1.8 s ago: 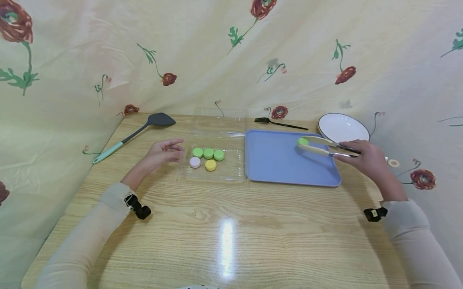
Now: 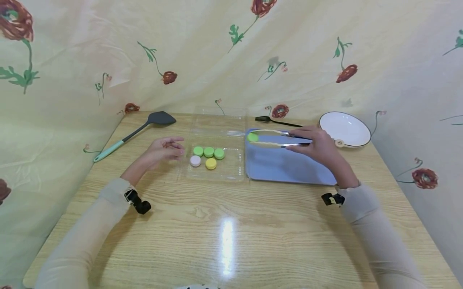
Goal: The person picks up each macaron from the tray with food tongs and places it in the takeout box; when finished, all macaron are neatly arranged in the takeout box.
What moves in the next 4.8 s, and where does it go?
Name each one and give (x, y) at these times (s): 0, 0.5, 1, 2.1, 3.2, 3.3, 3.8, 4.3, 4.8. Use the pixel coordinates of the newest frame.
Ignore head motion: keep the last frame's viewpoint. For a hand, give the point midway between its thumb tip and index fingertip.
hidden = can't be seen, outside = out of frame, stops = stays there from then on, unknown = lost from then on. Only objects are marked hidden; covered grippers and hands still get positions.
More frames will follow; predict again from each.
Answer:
green macaron: (253, 138) (239, 144) (231, 151) (227, 156) (224, 161) stops
cream-tipped metal food tongs: (288, 140) (273, 145) (264, 148) (257, 150) (253, 152) (253, 152) (252, 153) (252, 153) (256, 152)
right hand: (296, 141) (281, 144) (271, 147) (266, 149) (260, 152) (260, 152) (259, 152) (259, 152) (263, 148)

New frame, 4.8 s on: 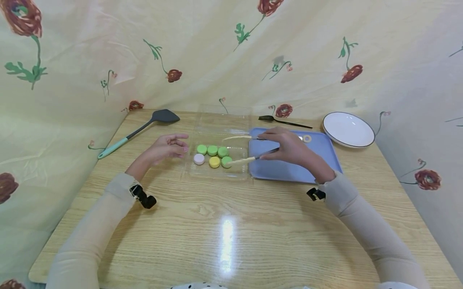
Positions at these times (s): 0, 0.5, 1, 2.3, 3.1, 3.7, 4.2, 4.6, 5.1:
cream-tipped metal food tongs: (260, 151) (273, 154) (290, 158) (303, 186) (292, 193) (292, 198) stops
right hand: (267, 148) (281, 149) (299, 154) (309, 183) (297, 191) (295, 193) (295, 194) (293, 193) (291, 191)

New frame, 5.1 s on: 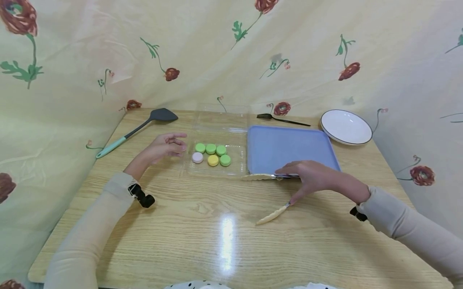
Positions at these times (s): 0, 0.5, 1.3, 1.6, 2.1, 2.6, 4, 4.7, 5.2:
right hand: (290, 188) (284, 174) (274, 120) (270, 113) (268, 111) (263, 114) (260, 108) (260, 105) (264, 119)

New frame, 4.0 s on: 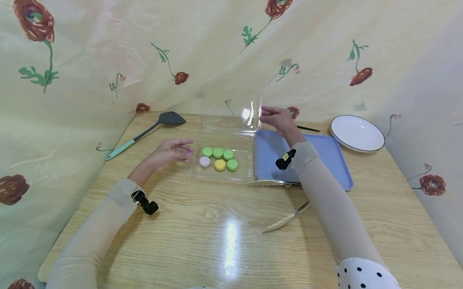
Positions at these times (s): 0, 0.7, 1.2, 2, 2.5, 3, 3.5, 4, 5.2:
left hand: (199, 148) (199, 147) (199, 148) (197, 148) (198, 150) (196, 151) (197, 160) stops
right hand: (268, 112) (268, 109) (272, 124) (271, 154) (269, 166) (269, 168) (269, 166) (269, 164) (268, 161)

